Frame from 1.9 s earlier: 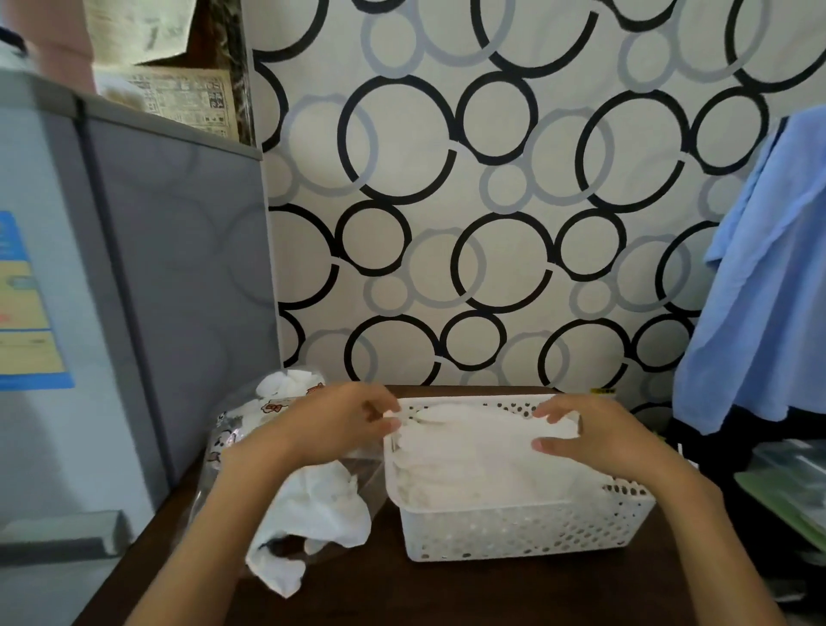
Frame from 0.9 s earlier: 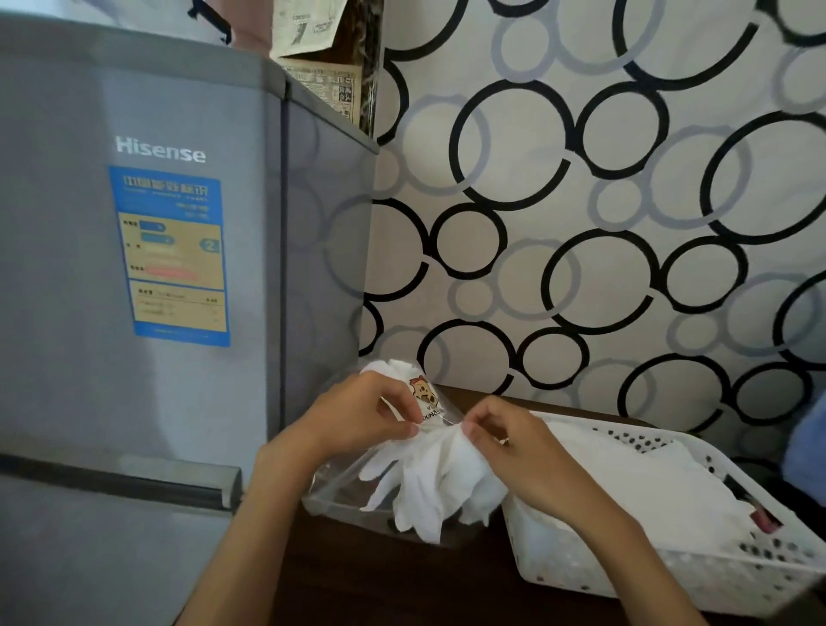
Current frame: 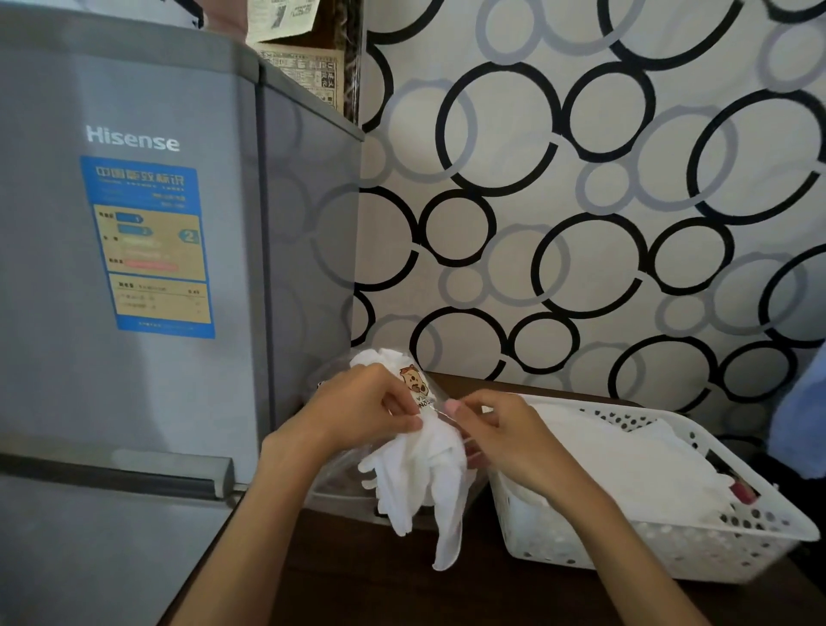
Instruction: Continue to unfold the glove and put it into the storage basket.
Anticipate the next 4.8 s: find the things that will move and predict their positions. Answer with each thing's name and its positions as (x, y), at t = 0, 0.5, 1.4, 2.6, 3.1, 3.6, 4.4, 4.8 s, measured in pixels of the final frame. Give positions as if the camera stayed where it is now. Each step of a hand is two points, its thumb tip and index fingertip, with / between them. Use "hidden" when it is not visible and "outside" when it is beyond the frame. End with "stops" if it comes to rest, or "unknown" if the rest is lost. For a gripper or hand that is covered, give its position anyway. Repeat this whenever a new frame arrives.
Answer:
white glove: (429, 471) (413, 475) (395, 425) (366, 412) (392, 415) (426, 423) (640, 374) (670, 331)
white glove: hidden hidden (431, 496) (417, 473) (428, 480) stops
left hand: (426, 423)/(422, 418) (436, 440)/(452, 409) (369, 343)/(382, 349) (352, 324)/(370, 331) (396, 333)/(410, 345) (426, 348)/(448, 356) (538, 335)/(540, 358) (524, 279)/(538, 287)
right hand: (439, 402)/(443, 409) (427, 441)/(428, 435) (431, 478)/(430, 460) (457, 458)/(428, 442) (393, 417)/(423, 354) (443, 391)/(454, 357) (718, 281)/(701, 305) (738, 275)/(724, 290)

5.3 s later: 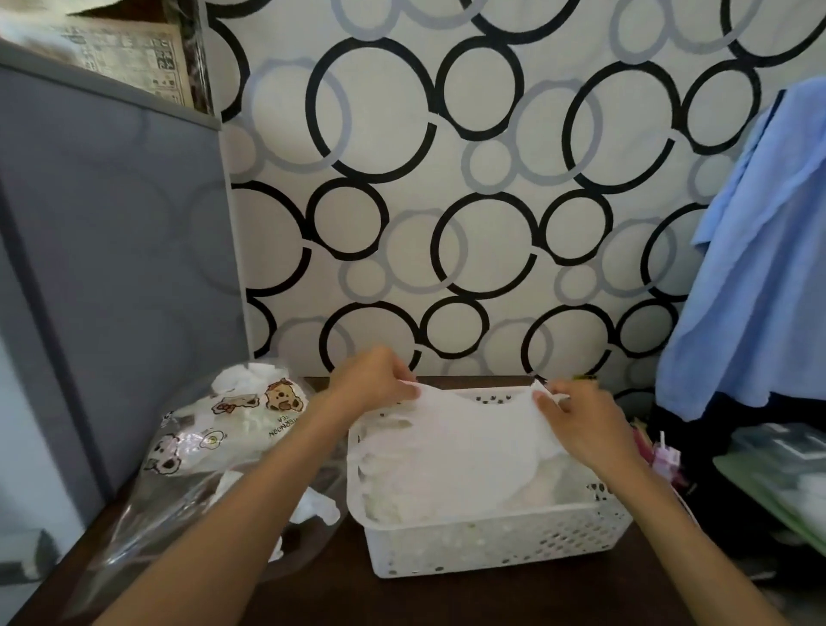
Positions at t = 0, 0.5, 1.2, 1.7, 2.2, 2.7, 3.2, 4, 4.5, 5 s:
white glove: (458, 449) (491, 454) (441, 476) (441, 476) (441, 476) hidden hidden hidden hidden hidden
white glove: (307, 510) (307, 510) (307, 510) (248, 512) (267, 500) (309, 481) (376, 473) (445, 360) (478, 455) (496, 462)
clear plastic bag with cartoon bears: (206, 471) (206, 471) (206, 471) (167, 506) (215, 493) stops
left hand: (418, 388)/(415, 397) (462, 461)/(452, 393) (361, 424)/(370, 406) (237, 450)/(244, 451) (296, 423)/(303, 395) (336, 405)/(337, 418) (346, 415)/(356, 427) (357, 276)/(369, 297) (437, 393)/(424, 398) (477, 439)/(426, 431)
right hand: (537, 388)/(537, 391) (543, 381)/(547, 359) (495, 434)/(491, 403) (276, 498)/(286, 474) (328, 395)/(324, 401) (329, 419)/(341, 388) (440, 378)/(420, 388) (532, 271)/(508, 290) (534, 386)/(527, 408) (537, 428)/(534, 393)

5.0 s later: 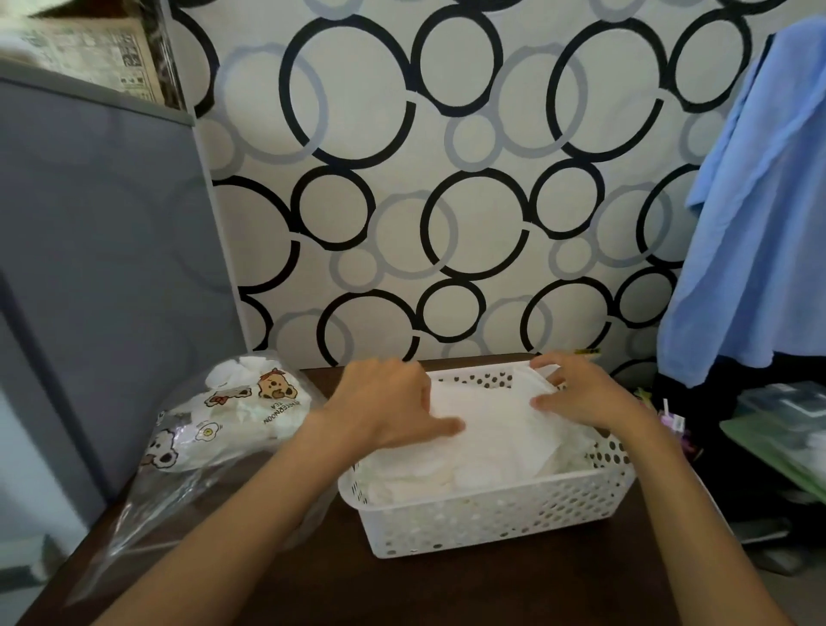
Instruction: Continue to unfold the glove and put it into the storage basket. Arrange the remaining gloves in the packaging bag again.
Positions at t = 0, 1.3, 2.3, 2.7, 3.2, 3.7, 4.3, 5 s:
white glove: (484, 436) (440, 470) stops
clear plastic bag with cartoon bears: (206, 471) (206, 471) (150, 597) (134, 506) (137, 543) (150, 544) (188, 557) (190, 526)
bunch of white gloves: (232, 410) (232, 410) (232, 410) (161, 386) (166, 447) (183, 425) (183, 511) (182, 520)
left hand: (467, 416)/(417, 412) (307, 337)/(310, 342) (98, 488)/(70, 543) outside outside (114, 427)/(98, 410) (104, 413)/(38, 502) (107, 405)/(82, 477)
right hand: (530, 401)/(526, 367) (491, 404)/(477, 363) (277, 477)/(282, 469) (269, 404)/(265, 415) (241, 402)/(242, 405) (272, 426)/(282, 392) (215, 428)/(213, 408) (163, 577)/(173, 550)

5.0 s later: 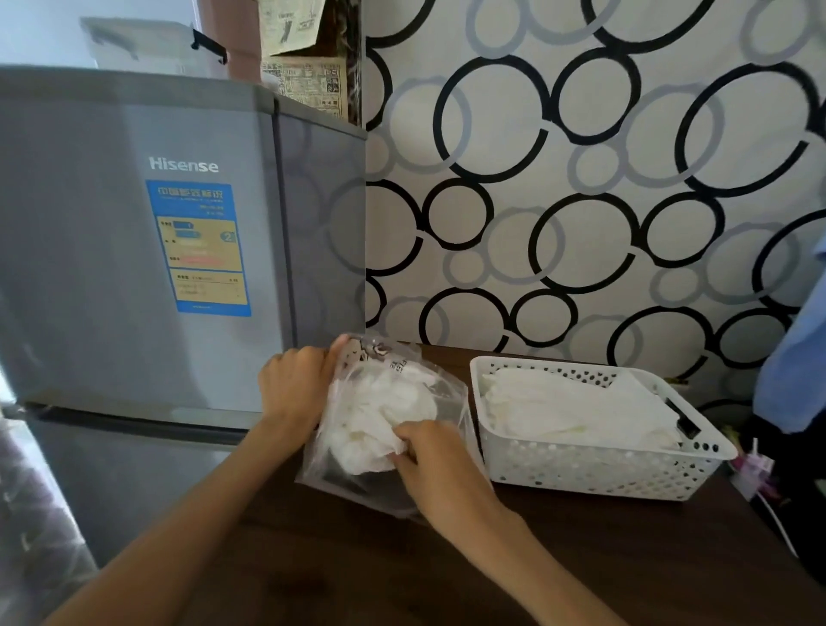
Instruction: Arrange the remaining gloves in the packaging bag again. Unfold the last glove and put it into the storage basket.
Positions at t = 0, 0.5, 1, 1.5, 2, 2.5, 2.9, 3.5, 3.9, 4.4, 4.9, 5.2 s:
clear plastic bag with cartoon bears: (387, 419) (363, 408) (352, 372) stops
bunch of white gloves: (381, 416) (389, 448) (392, 457) (406, 460) (405, 454) (414, 453) (400, 443) (393, 450) (394, 453) (374, 439) (373, 443) (373, 450)
white glove: hidden hidden hidden hidden hidden hidden hidden (444, 412) (457, 421) (445, 435) (402, 394) (403, 371)
left hand: (348, 334)/(324, 376) (360, 342)/(324, 371) (389, 460)/(405, 404) (422, 455)/(446, 398) (412, 415)/(433, 398) (428, 424)/(438, 397) (423, 415)/(429, 397) (415, 443)/(429, 412) (417, 441)/(426, 421) (413, 375)/(424, 374) (393, 362)/(375, 367) (396, 343)/(380, 351)
right hand: (387, 438)/(383, 429) (428, 435)/(426, 426) (422, 439)/(424, 447) (423, 397)/(454, 416) (450, 397)/(439, 373) (458, 394)/(450, 385) (382, 514)/(386, 467) (456, 375)/(449, 375) (475, 335)/(464, 341) (457, 417)/(470, 397) (408, 416)/(400, 405) (406, 404)/(404, 394)

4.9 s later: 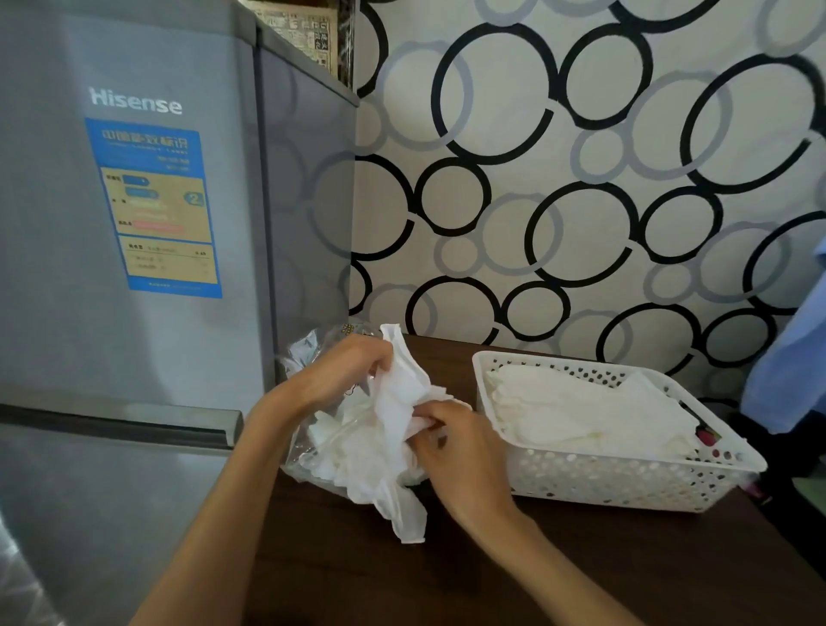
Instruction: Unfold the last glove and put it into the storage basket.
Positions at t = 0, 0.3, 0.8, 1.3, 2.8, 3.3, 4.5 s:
bunch of white gloves: (368, 452) (368, 459) (370, 441) (371, 456) (430, 462) stops
white glove: (403, 394) (411, 369) (359, 283) (349, 240) (706, 339) (620, 327) (580, 405)
left hand: (393, 356)/(373, 362) (400, 334)/(381, 344) (328, 230)/(312, 248) (319, 153)/(328, 164) (584, 308)/(561, 337) (535, 255)/(537, 272) (558, 387)/(541, 338)
right hand: (409, 420)/(399, 406) (406, 405)/(403, 393) (402, 409)/(395, 401) (397, 479)/(390, 467) (734, 237)/(717, 253) (667, 302)/(647, 312) (597, 419)/(605, 373)

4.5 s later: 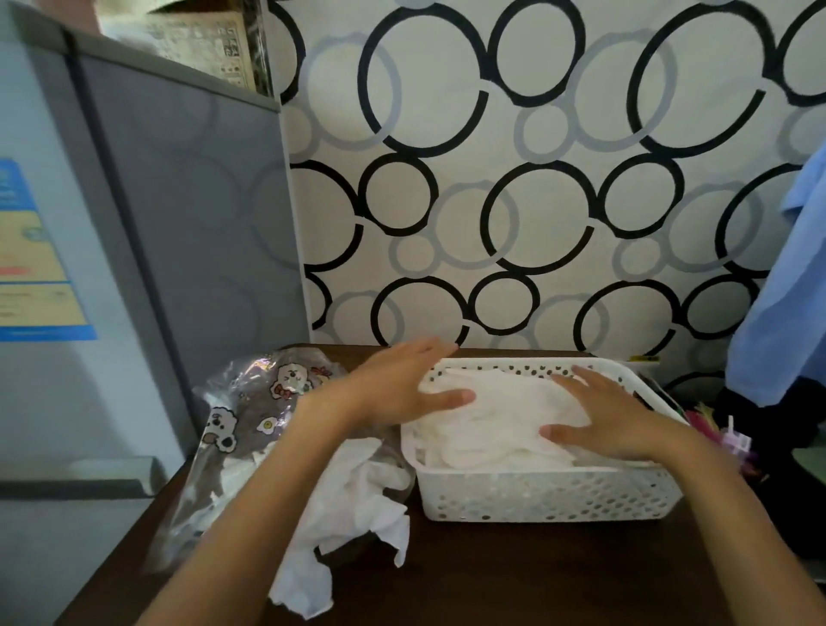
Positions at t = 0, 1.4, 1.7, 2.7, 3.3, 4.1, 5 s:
bunch of white gloves: (338, 510) (286, 443) (298, 456) (296, 451) (302, 451) (303, 450) (307, 461)
white glove: (497, 416) (389, 445) stops
left hand: (477, 397)/(465, 341) (284, 375)/(287, 381) (293, 388)/(297, 392) (301, 407)/(304, 391) (340, 412)/(318, 405) (324, 432)/(327, 394) (321, 436)/(327, 395)
right hand: (538, 423)/(550, 369) (329, 453)/(335, 441) (284, 399)/(286, 363) (310, 442)/(343, 418) (316, 360)/(315, 367) (304, 340)/(316, 342) (293, 397)/(298, 387)

